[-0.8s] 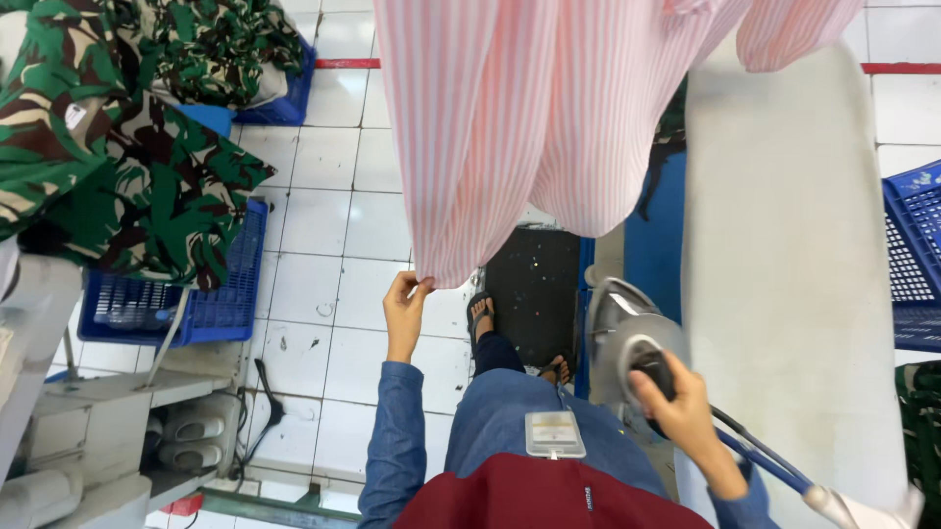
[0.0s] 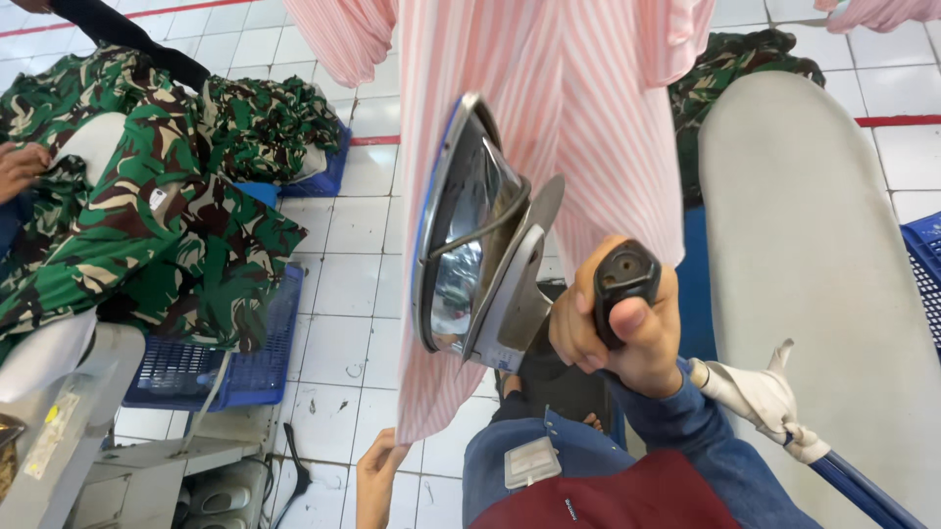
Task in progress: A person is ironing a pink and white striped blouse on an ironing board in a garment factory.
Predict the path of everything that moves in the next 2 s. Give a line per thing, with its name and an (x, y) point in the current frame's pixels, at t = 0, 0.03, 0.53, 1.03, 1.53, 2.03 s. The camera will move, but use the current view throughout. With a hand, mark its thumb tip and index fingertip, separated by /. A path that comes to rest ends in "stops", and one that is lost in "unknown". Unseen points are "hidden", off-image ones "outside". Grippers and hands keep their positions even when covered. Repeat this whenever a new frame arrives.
steam iron with black handle: (500, 250) (488, 234) (359, 199) (376, 258) (549, 263) (519, 192)
pink and white striped blouse: (537, 118) (527, 106) (468, 74) (501, 78) (533, 82) (509, 45)
left hand: (409, 453)/(410, 462) (402, 453)/(405, 461) (207, 436)/(214, 429) unknown
right hand: (628, 313)/(587, 313) (621, 301)/(580, 303) (447, 206)/(439, 228) (397, 289)/(430, 293) (528, 289)/(535, 296) (514, 221)/(523, 234)

